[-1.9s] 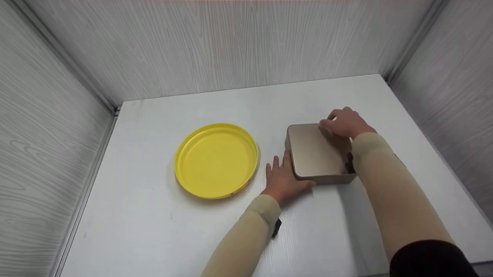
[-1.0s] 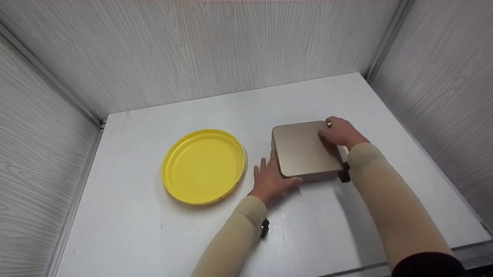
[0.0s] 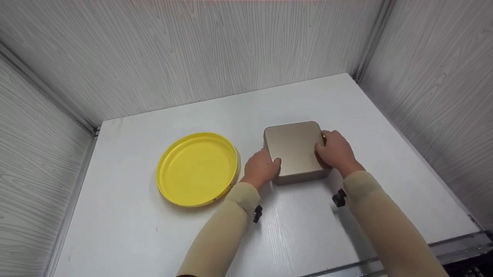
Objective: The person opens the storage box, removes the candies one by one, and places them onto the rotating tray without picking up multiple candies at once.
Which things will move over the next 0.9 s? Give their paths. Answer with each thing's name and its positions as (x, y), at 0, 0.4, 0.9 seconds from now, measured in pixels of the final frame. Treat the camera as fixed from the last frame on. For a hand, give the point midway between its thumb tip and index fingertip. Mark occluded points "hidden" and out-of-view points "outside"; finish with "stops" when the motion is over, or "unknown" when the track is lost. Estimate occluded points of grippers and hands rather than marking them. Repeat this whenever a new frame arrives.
square gold tin lid: (297, 148) (303, 145) (340, 139)
left hand: (270, 152) (279, 151) (312, 144)
right hand: (318, 134) (325, 130) (358, 126)

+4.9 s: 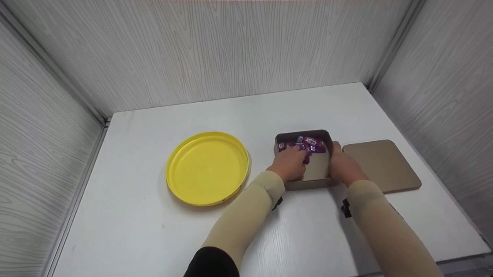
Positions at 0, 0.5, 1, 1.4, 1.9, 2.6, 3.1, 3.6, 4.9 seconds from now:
purple wrapped candy: (306, 160) (309, 161) (308, 159) (308, 158) (278, 162) (213, 169) (204, 173) hidden (201, 176)
left hand: (300, 157) (304, 156) (303, 157) (302, 152) (270, 157) (210, 163) (201, 167) (223, 162) (289, 151)

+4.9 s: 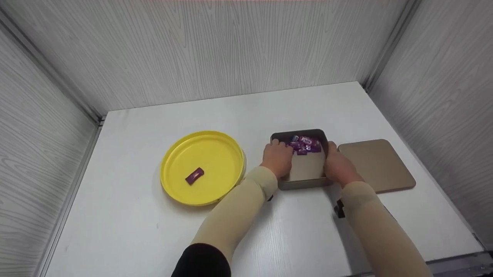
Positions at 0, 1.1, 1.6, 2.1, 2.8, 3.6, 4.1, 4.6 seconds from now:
purple wrapped candy: hidden hidden (294, 155) (256, 161) (222, 177) (214, 180) stops
left hand: (285, 151) (290, 151) (287, 150) (251, 154) (218, 171) (246, 162) (279, 157) (285, 158)

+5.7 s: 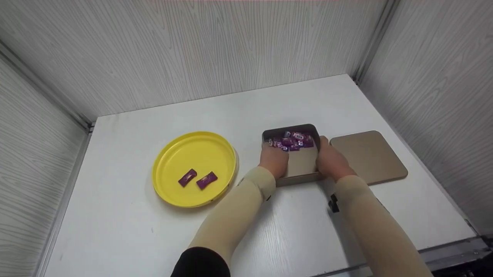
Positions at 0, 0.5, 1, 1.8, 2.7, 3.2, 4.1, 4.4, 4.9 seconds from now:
left hand: (276, 157) (281, 150) (257, 144) (200, 162) (226, 155) (257, 144) (281, 140) stops

